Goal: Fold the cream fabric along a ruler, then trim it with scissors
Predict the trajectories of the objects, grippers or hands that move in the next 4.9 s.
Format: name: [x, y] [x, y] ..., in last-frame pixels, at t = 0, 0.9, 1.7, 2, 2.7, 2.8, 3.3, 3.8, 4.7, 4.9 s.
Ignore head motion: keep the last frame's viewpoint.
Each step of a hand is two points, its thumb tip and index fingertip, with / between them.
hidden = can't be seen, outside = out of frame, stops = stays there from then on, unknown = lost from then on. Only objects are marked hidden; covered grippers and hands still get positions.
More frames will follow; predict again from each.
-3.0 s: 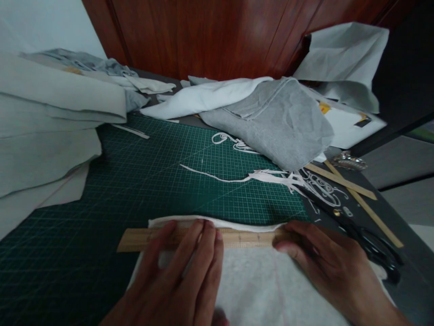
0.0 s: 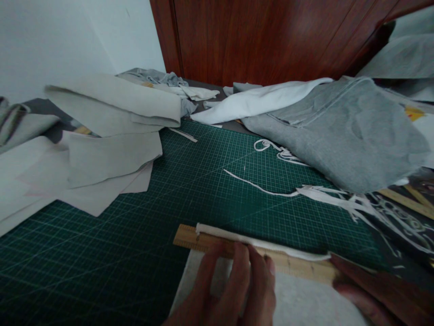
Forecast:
wooden ruler with markings: hidden [287, 260] [264, 253] [262, 253] [206, 235] [206, 237] [200, 232] [204, 232] stops
pink tailor's chalk: hidden hidden hidden hidden [230, 241] [227, 233] [214, 239] [206, 248] [205, 223] [203, 221]

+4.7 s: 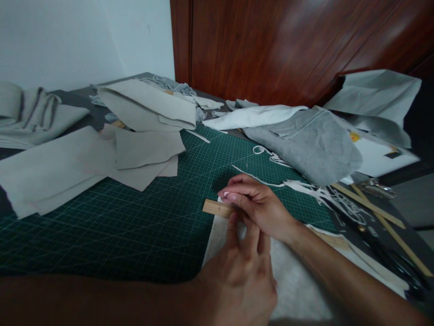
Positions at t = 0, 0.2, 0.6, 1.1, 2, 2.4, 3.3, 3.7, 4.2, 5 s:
wooden ruler with markings: [220, 209] [220, 209] [219, 209] [219, 209] [220, 210] [221, 210] [240, 214] [255, 219] [264, 222] [255, 218]
pink tailor's chalk: [227, 194] [225, 194] [224, 195] [223, 195] [224, 198] [227, 200] [240, 204] [245, 205] [254, 208] [274, 208]
left hand: [274, 272]/[262, 239] [276, 275]/[262, 239] [274, 273]/[261, 235] [274, 276]/[262, 239] [274, 275]/[263, 239] [275, 276]/[261, 242] [273, 279]/[257, 252] [274, 279]/[259, 253] [274, 275]/[264, 240] [275, 274]/[266, 241]
right hand: [226, 194]/[216, 198] [223, 194]/[215, 197] [224, 197]/[218, 199] [223, 197]/[220, 199] [226, 197]/[221, 205] [232, 198]/[225, 207] [248, 203]/[239, 210] [253, 204]/[244, 213] [260, 206]/[253, 216] [268, 207]/[275, 214]

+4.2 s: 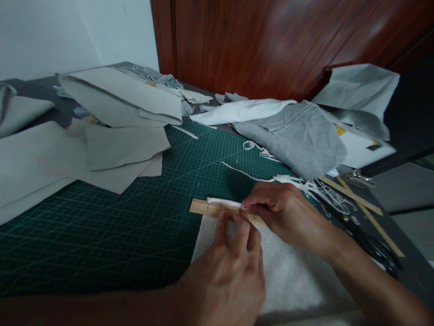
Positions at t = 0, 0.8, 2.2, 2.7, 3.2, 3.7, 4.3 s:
wooden ruler with markings: [254, 219] [245, 216] [242, 214] [258, 218] [261, 218] stops
pink tailor's chalk: [243, 206] [263, 205] hidden hidden hidden [288, 218] [271, 208]
right hand: [249, 203]/[242, 214] [257, 205]/[264, 211] [244, 202]/[246, 217] [263, 204]/[260, 223] [277, 206]/[272, 218] [287, 214]/[289, 222] [269, 206]/[271, 213]

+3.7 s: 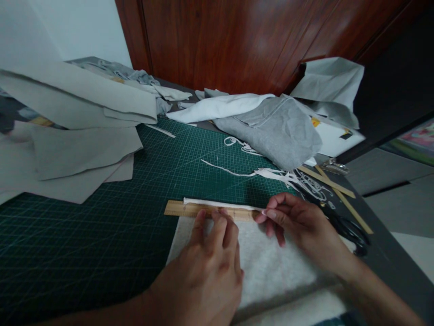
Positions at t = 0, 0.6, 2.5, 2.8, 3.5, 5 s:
wooden ruler with markings: [244, 216] [244, 214] hidden hidden [253, 212] [264, 229]
cream fabric piece: [260, 263] [259, 262] hidden hidden [260, 251] [270, 307]
pink tailor's chalk: [265, 212] [251, 204] hidden hidden [282, 196] hidden
right hand: [263, 208]/[267, 215] [248, 202]/[251, 209] [282, 208]/[275, 212] [282, 206]/[275, 212] [282, 193]/[284, 197] outside

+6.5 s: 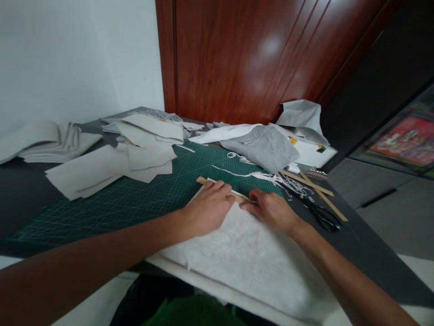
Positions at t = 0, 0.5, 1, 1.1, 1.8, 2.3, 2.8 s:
wooden ruler with markings: [240, 199] [258, 202] [298, 256] [299, 258] [297, 253] [307, 222] [264, 209]
cream fabric piece: [248, 254] [248, 246] [242, 248] [240, 249] [244, 243] [243, 237] [228, 222]
left hand: [227, 209]/[229, 208] [239, 297]/[237, 291] unknown
right hand: [243, 203]/[252, 201] [261, 203]/[264, 208] [290, 239]/[299, 252] [293, 245]/[301, 258] [296, 245]/[297, 258] [290, 211]/[289, 221] [266, 179]/[267, 199]

